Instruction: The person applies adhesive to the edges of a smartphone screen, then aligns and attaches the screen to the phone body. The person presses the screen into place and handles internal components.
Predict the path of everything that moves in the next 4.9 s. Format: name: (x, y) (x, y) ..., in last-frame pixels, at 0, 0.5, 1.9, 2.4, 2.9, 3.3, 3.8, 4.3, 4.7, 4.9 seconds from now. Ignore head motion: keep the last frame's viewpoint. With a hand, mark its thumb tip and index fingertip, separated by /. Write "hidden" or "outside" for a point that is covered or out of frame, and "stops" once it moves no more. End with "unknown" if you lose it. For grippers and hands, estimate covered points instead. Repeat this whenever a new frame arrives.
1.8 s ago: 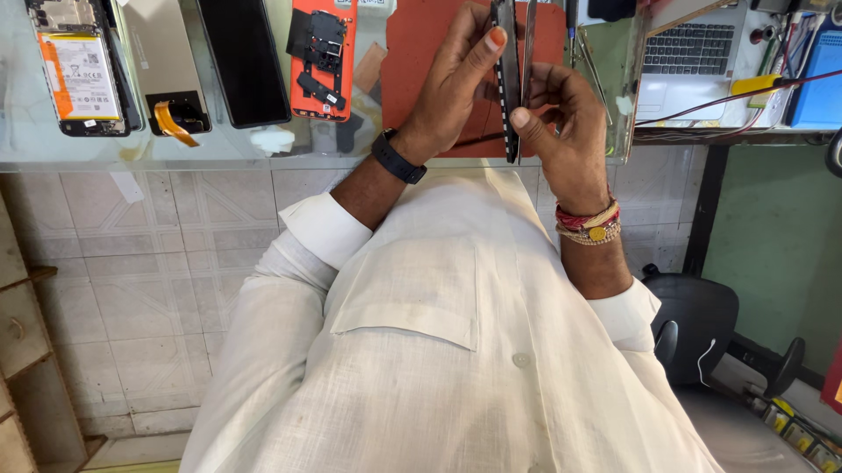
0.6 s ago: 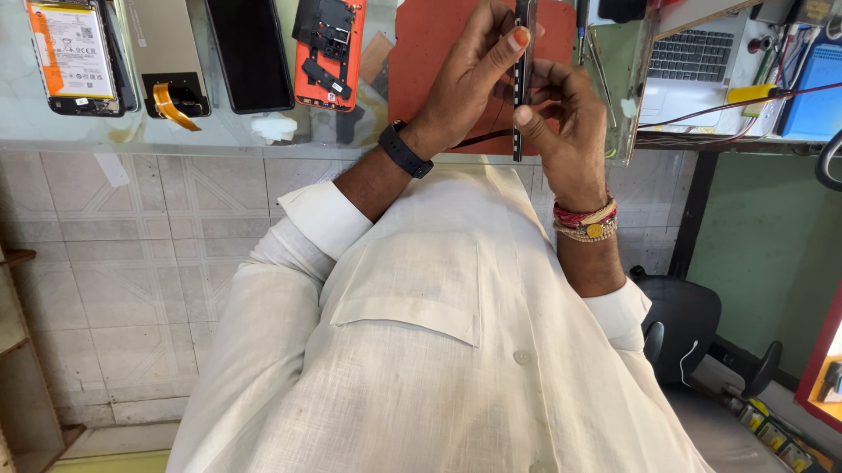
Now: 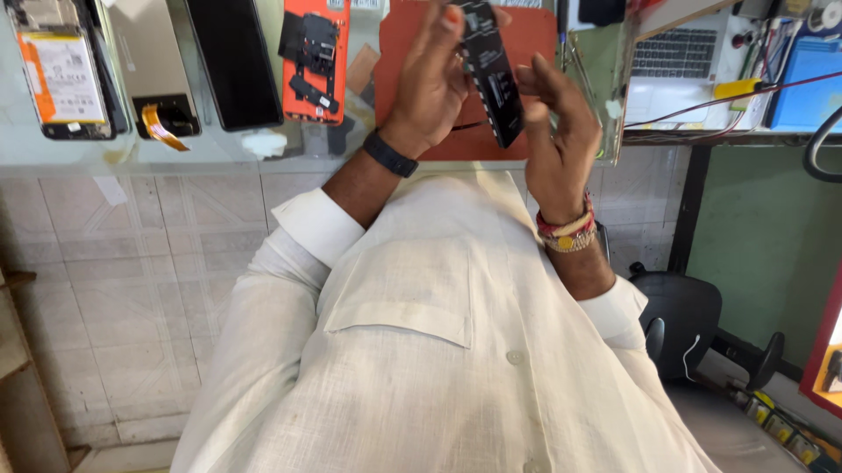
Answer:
opened smartphone with black screen and white battery: (489, 72) (479, 54) (473, 62) (482, 57) (482, 56) (486, 59) (515, 41) (472, 128) (460, 130) (466, 113)
left hand: (444, 21)/(482, 5) (421, 1)/(487, 9) (415, 7)/(484, 0) (430, 5)/(468, 1) (430, 6)/(461, 0) (436, 7)/(463, 6) (467, 40)/(439, 30) (429, 126)/(419, 98) (427, 126)/(406, 101) (435, 111)/(414, 88)
right hand: (530, 104)/(540, 65) (513, 116)/(519, 109) (489, 131)/(498, 142) (521, 124)/(513, 119) (515, 122)/(524, 132) (514, 125)/(526, 133) (575, 89)/(572, 90) (529, 125)/(529, 124) (514, 124)/(518, 124) (519, 105)/(522, 108)

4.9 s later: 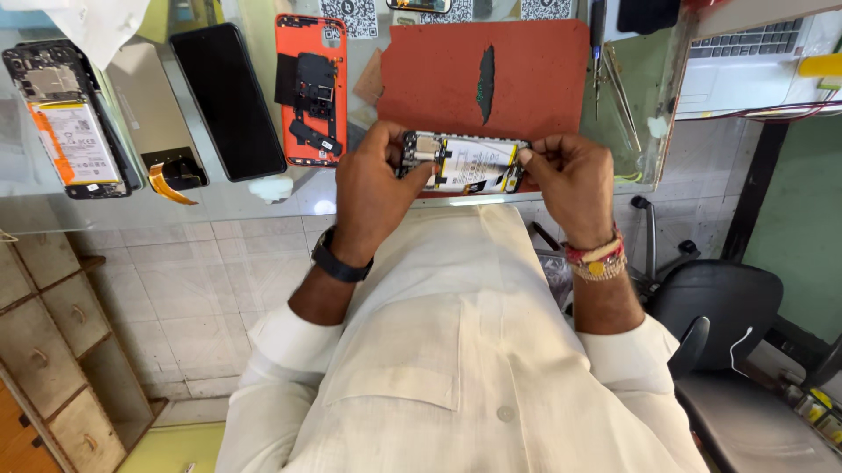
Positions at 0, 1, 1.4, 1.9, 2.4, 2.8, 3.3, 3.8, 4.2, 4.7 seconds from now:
opened smartphone with black screen and white battery: (466, 163) (460, 145) (461, 143) (441, 155) (430, 147) (434, 145) (438, 141) stops
left hand: (431, 165)/(408, 144) (422, 180)/(413, 159) (448, 194)/(449, 178) (446, 208)/(437, 185) (432, 200)/(429, 180) (440, 203)/(431, 186) (445, 192)/(440, 189) stops
right hand: (525, 150)/(529, 150) (517, 126)/(539, 132) (558, 116)/(552, 125) (522, 155)/(517, 155) (492, 164)/(479, 166) (496, 159)/(480, 162) (466, 155)/(435, 145) (468, 151)/(427, 141) (463, 153)/(427, 142) (461, 153)/(429, 138)

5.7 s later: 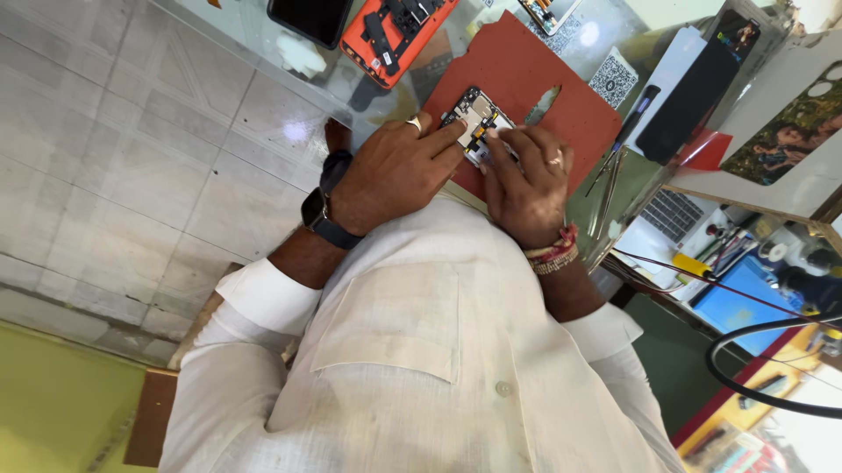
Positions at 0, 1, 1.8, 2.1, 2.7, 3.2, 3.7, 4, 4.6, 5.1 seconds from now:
left hand: (452, 163)/(448, 151) (474, 168)/(471, 154) (463, 148)/(457, 130) (463, 149)/(457, 134) (464, 153)/(455, 137) (464, 154)/(460, 137) (469, 159)/(464, 137) (485, 172)/(489, 148) (505, 188)/(511, 167) (513, 181)/(526, 164)
right hand: (487, 164)/(490, 136) (542, 186)/(550, 188) (533, 183)/(541, 185) (545, 179)/(553, 184) (553, 169)/(559, 176) (553, 165)/(560, 174) (550, 168)/(558, 175) (552, 168)/(559, 172) (558, 174)/(566, 169) (546, 181)/(553, 174)

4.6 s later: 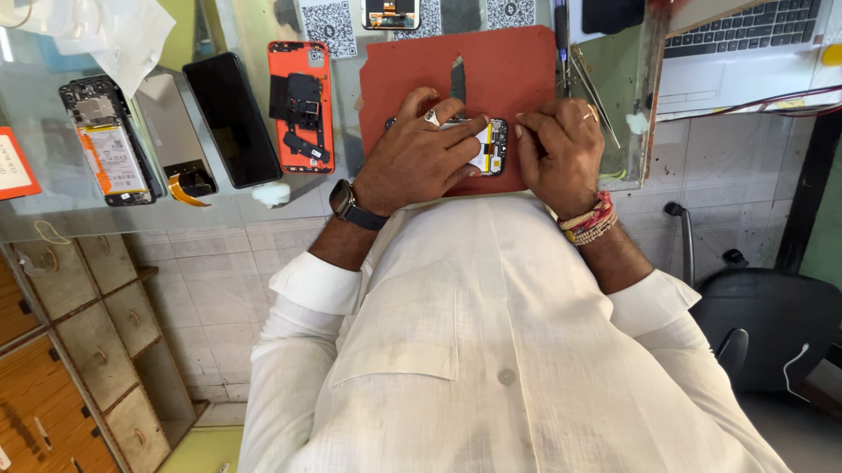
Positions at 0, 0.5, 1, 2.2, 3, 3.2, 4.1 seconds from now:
left hand: (477, 173)/(470, 152) (479, 162)/(481, 140) (480, 164)/(479, 140) (480, 158)/(478, 143) (477, 154)/(483, 138) (477, 157)/(483, 137) (480, 163)/(488, 137)
right hand: (521, 126)/(522, 119) (515, 139)/(512, 131) (511, 133)/(512, 129) (505, 134)/(510, 133) (517, 145)/(503, 136) (510, 155)/(496, 139) (502, 151)/(497, 138)

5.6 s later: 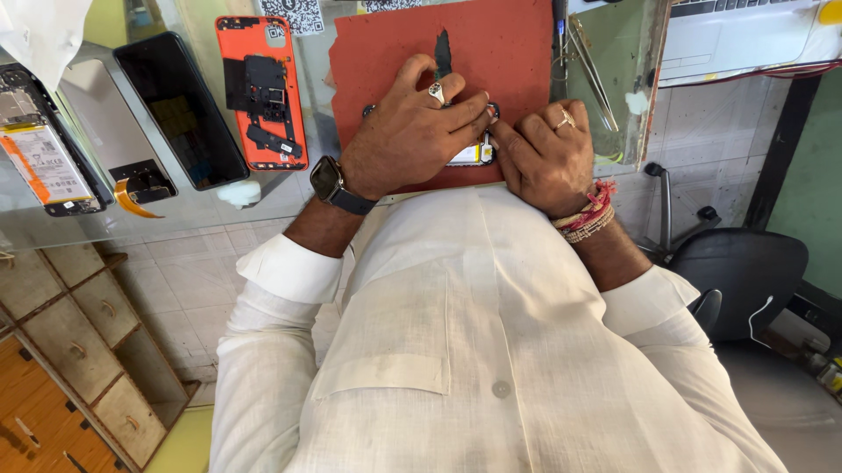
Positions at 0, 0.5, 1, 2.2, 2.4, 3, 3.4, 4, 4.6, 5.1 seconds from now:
left hand: (473, 129)/(481, 112) (474, 129)/(482, 114) (471, 130)/(476, 113) (466, 133)/(465, 113) (463, 142)/(469, 113) (461, 142)/(472, 102) (457, 151)/(468, 105) (452, 161)/(456, 113) (456, 160)/(454, 114) (461, 163)/(454, 114)
right hand: (496, 138)/(494, 121) (497, 137)/(489, 120) (503, 134)/(491, 118) (495, 142)/(484, 111) (500, 124)/(494, 118) (493, 132)/(483, 120) (495, 128)/(483, 118) (500, 128)/(491, 116) (490, 130)/(480, 109) (489, 128)/(483, 107)

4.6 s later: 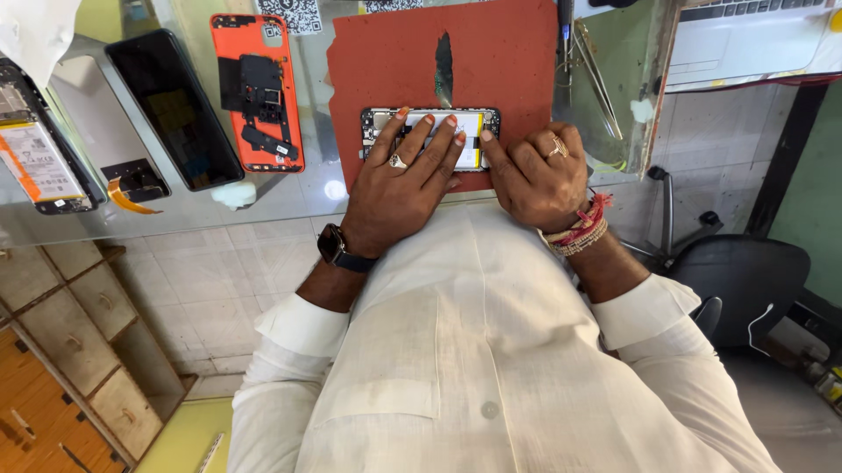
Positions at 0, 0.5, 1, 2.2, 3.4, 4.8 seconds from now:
opened smartphone with black screen and white battery: (430, 139) (430, 139) (431, 139) (420, 151) (401, 185) (401, 185)
black plastic motherboard cover: (250, 87) (250, 87) (250, 87) (250, 87) (254, 97) (324, 123)
left hand: (460, 181)/(460, 135) (465, 183)/(459, 136) (465, 184)/(459, 134) (451, 189)/(453, 147) (287, 124)/(249, 113) (299, 155)/(314, 149)
right hand: (494, 152)/(485, 133) (494, 150)/(489, 131) (497, 149)/(489, 129) (485, 154)/(481, 136) (463, 148)/(456, 138) (427, 146)/(412, 113)

